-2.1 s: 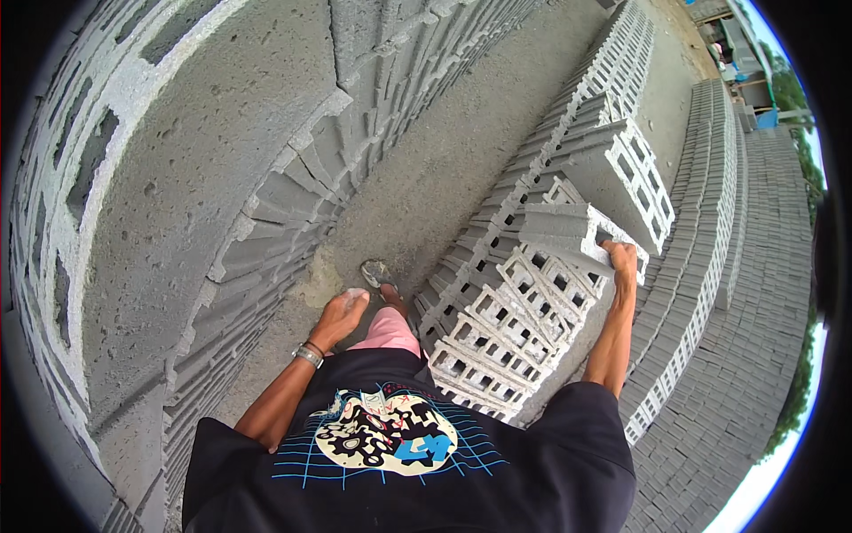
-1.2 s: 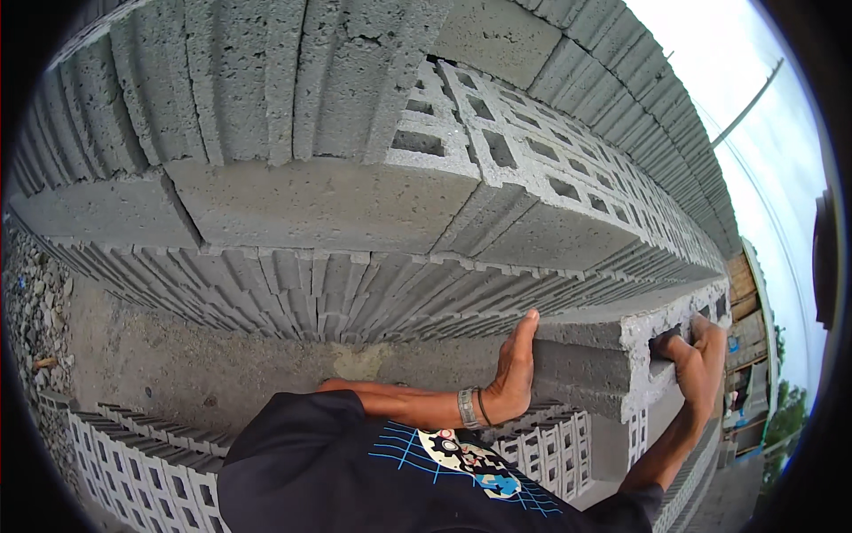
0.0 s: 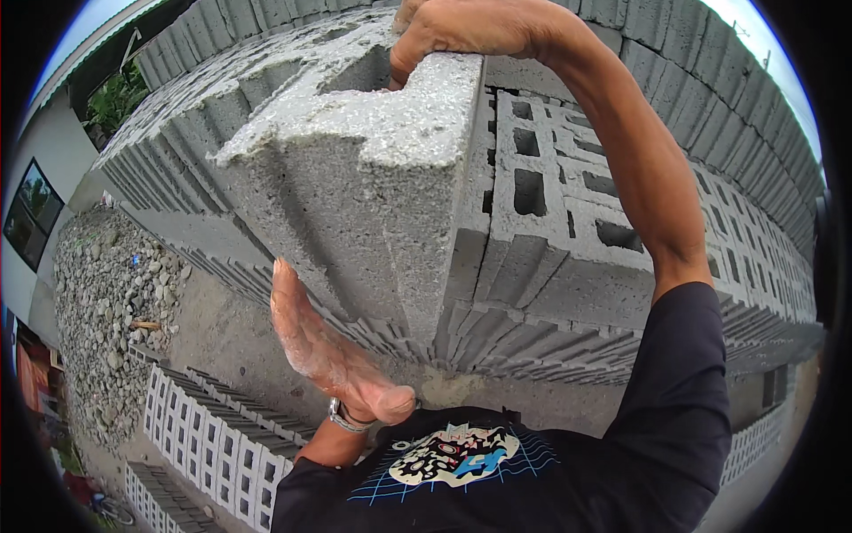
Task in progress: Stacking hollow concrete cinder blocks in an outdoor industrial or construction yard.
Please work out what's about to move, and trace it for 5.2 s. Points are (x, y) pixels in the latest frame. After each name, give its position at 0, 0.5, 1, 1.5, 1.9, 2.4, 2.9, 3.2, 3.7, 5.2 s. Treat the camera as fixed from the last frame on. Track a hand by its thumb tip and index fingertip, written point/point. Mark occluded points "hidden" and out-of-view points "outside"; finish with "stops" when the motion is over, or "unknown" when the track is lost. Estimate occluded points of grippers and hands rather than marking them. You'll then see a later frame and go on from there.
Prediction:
gray hollow concrete block: (373, 187) (418, 134) (422, 123) (398, 124) stops
gray hollow concrete block: (669, 524) (669, 524) (669, 524) (669, 524) (677, 517) (661, 531) (646, 519) (633, 491) (730, 425) (455, 169)
left hand: (395, 360)/(283, 284) (471, 218)/(368, 164) (412, 259)/(362, 180) (430, 410)/(425, 403) (504, 404)/(499, 396) (554, 416)/(546, 411) (634, 445)/(613, 451) (631, 435)/(611, 457) (659, 381)/(665, 385) (567, 299)/(436, 280)
right hand: (400, 68)/(434, 70) (426, 41)/(443, 44) (444, 9)/(451, 13) (744, 375)/(740, 376) (681, 523)/outside (672, 518)/(665, 532) (659, 522)/(655, 531) (658, 491)/(658, 502) (758, 422)/(775, 420) (519, 63)/(539, 72)

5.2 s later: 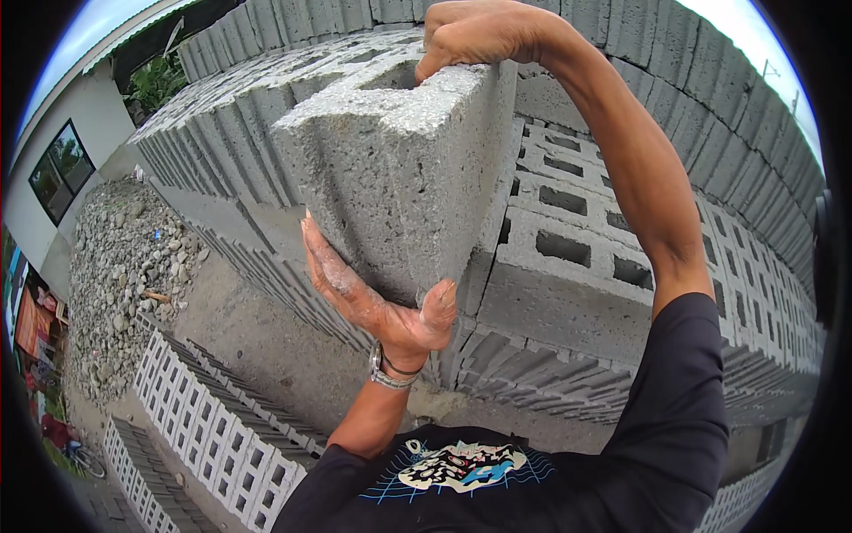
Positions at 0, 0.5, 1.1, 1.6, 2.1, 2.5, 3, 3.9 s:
gray hollow concrete block: (399, 173) (446, 128) (435, 136) (447, 139) stops
gray hollow concrete block: outside outside outside outside outside outside outside (691, 487)
left hand: (458, 286)/(317, 241) (488, 192)/(375, 149) (379, 222)/(340, 159) (468, 440)/(465, 432) (533, 445)/(527, 437) (548, 451)/(539, 443) (575, 455)/(566, 453) (633, 429)/(641, 446)
right hand: (424, 78)/(457, 84) (468, 57)/(472, 52) (461, 23)/(477, 18) (729, 406)/(733, 405) outside outside outside (721, 475)/(730, 477)

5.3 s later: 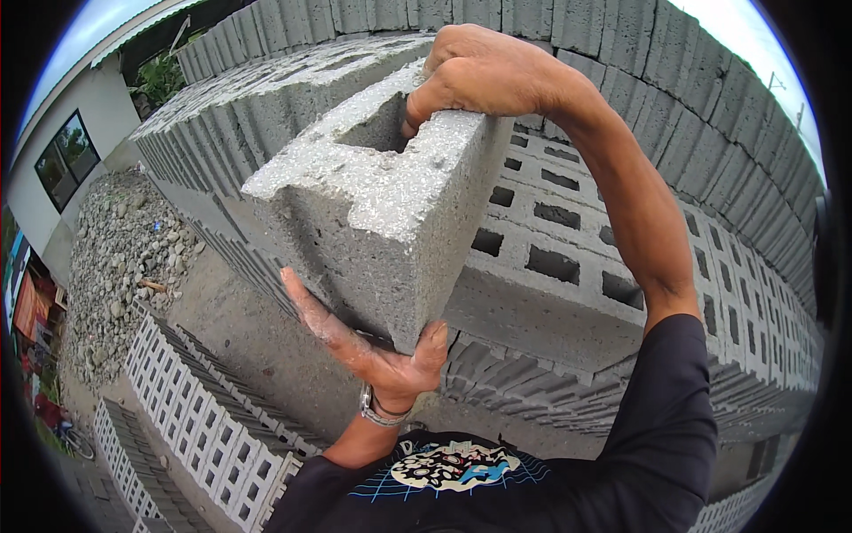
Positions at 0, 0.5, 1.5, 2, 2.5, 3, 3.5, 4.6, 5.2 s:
gray hollow concrete block: (354, 140) (354, 140) (354, 140) (354, 140) (354, 140) (354, 140) (354, 140) (392, 113) (403, 119)
gray hollow concrete block: (386, 200) (423, 150) (421, 164) (371, 169) (441, 157) (448, 164) (411, 165) (421, 146) (421, 146)
left hand: (431, 341)/(295, 282) (469, 242)/(358, 211) (399, 280)/(331, 231) (363, 297)/(327, 246) (342, 327)/(347, 277) (317, 320)/(320, 279) (280, 285)/(285, 243) (356, 179)/(315, 129) (374, 177)/(318, 127)
right hand: (402, 123)/(407, 117) (445, 81)/(462, 82) (477, 59)/(490, 67) (484, 67)/(487, 75) (485, 52)/(491, 48) (492, 48)/(497, 52) (488, 57)/(500, 63) (409, 33)/(430, 23) (420, 38)/(431, 32)

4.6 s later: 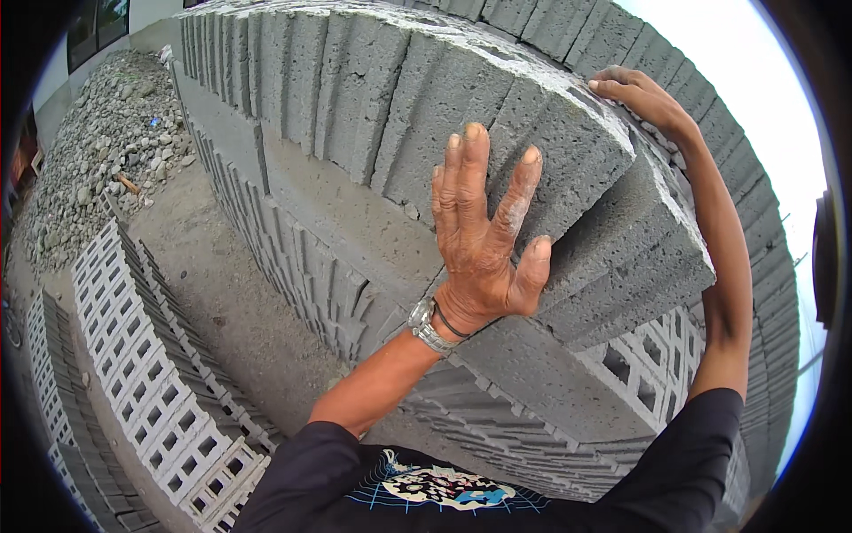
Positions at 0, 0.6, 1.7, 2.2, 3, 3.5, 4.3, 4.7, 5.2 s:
gray hollow concrete block: (556, 160) (556, 169) (558, 171) (542, 168) (568, 181) (554, 193) stops
gray hollow concrete block: (628, 253) (628, 253) (628, 253) (628, 253) (614, 241) (607, 223) (629, 271) (633, 278) (621, 255)
left hand: (544, 239)/(531, 153) (556, 243)/(538, 155) (553, 271)/(546, 169) (543, 291)/(549, 185) (595, 284)/(597, 216) (480, 243)/(460, 160) (411, 237)/(412, 159) (525, 257)/(472, 171) (515, 234)/(463, 164)
right hand: (594, 84)/(599, 78) (587, 89)/(585, 82) (595, 96)/(594, 92) (629, 69)/(629, 80) (699, 179)/(657, 152) (678, 252)/(647, 228) (634, 304)/(637, 280) (636, 297)/(624, 283) (634, 290)/(605, 300)

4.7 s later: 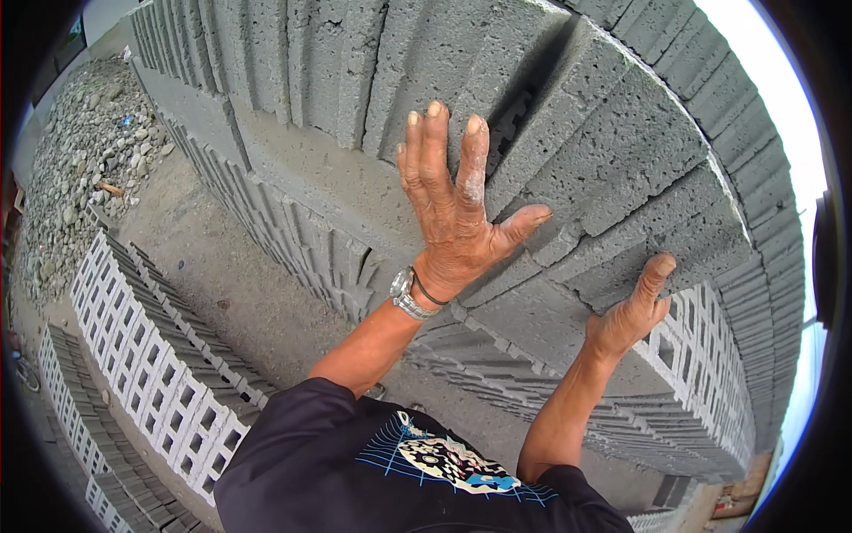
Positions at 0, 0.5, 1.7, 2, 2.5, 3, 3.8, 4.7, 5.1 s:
gray hollow concrete block: (659, 236) (647, 213) (611, 179) (616, 175) (616, 175) (616, 175) hidden hidden hidden
bunch of thin ladder-shaped spacer frames: hidden hidden hidden hidden hidden hidden outside outside (268, 506)
left hand: (549, 214)/(487, 121) (536, 189)/(475, 113) (498, 180)/(469, 122) (428, 303)/(444, 270) (462, 437)/(460, 422) (466, 435)/(467, 425) (497, 454)/(491, 447) (482, 428)/(479, 419) (446, 450)/(443, 439)
right hand: (666, 260)/(648, 240) (665, 253)/(631, 258) (629, 248)/(663, 227) (456, 432)/(480, 392) (465, 436)/(474, 435) (444, 481)/(441, 485) (455, 507)/(443, 503) (271, 410)/(261, 421) (270, 423)/(265, 434)

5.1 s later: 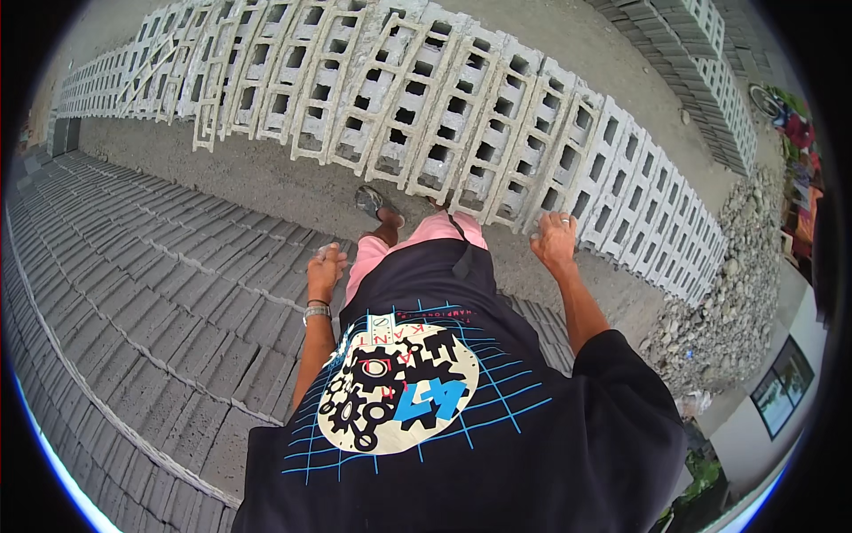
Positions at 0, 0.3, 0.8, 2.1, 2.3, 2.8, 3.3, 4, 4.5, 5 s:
bunch of thin ladder-shaped spacer frames: (556, 157) (547, 151) (522, 149) (366, 212) (297, 250) (308, 267) (304, 272) (299, 262) (279, 269) (273, 252)
bunch of thin ladder-shaped spacer frames: (495, 137) (495, 137) (495, 137) (495, 137) (495, 137) (397, 91) (408, 97) (364, 94) (342, 75) (336, 75)
left hand: (334, 241)/(340, 244) (342, 235)/(346, 237) (348, 252)/(353, 256) (334, 325)/(373, 260) (271, 320)/(290, 276) (283, 273)/(299, 268) (290, 269)/(305, 266) (292, 253)/(306, 252) (282, 262)/(296, 261) (273, 249)/(287, 248)
right hand: (538, 233)/(543, 216) (500, 226)/(509, 210) (471, 212)/(476, 199) (361, 309)/(354, 279) (301, 327)/(283, 294) (398, 172)/(396, 153) (386, 172)/(398, 161) (320, 154)/(326, 136) (288, 132)/(301, 115) (287, 125)/(300, 109)

